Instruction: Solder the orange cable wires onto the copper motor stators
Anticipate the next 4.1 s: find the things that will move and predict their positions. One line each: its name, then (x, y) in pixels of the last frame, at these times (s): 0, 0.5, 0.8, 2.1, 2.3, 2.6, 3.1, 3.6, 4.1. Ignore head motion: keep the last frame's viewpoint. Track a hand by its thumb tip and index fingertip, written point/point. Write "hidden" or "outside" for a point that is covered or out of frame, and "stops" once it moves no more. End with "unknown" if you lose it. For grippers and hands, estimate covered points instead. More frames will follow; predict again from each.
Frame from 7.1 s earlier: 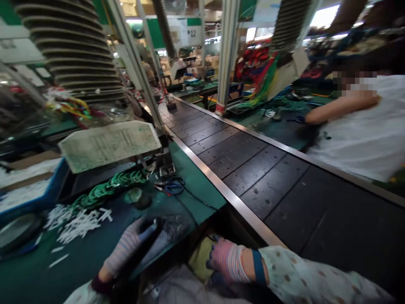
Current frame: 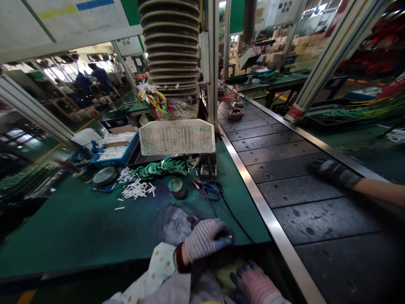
left hand: (232, 241)/(230, 238) (232, 241)/(229, 236) (232, 241)/(229, 236) (231, 240)/(229, 236) (229, 238)/(228, 235) (225, 232)/(226, 230) stops
right hand: (240, 296)/(229, 282) (237, 288)/(228, 282) (236, 294)/(229, 283) unknown

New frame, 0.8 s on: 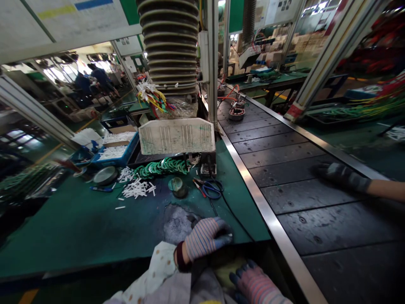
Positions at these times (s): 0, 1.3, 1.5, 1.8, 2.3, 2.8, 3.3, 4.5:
left hand: (232, 241)/(230, 236) (232, 240)/(230, 236) (230, 238)/(229, 235) (226, 232)/(226, 230) stops

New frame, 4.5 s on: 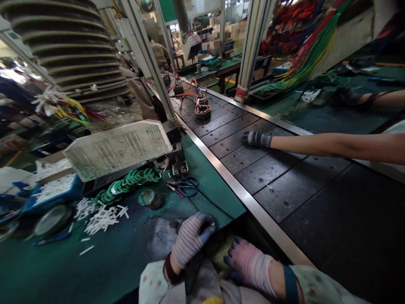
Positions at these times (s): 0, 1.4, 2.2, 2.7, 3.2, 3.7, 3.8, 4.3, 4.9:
left hand: (211, 226)/(212, 226) (219, 230)/(218, 225) (212, 224)/(212, 223) (211, 224)/(211, 223) (209, 218)/(208, 213) (208, 218)/(208, 213) (209, 218)/(208, 214) (211, 223)/(212, 219) (211, 223)/(212, 222)

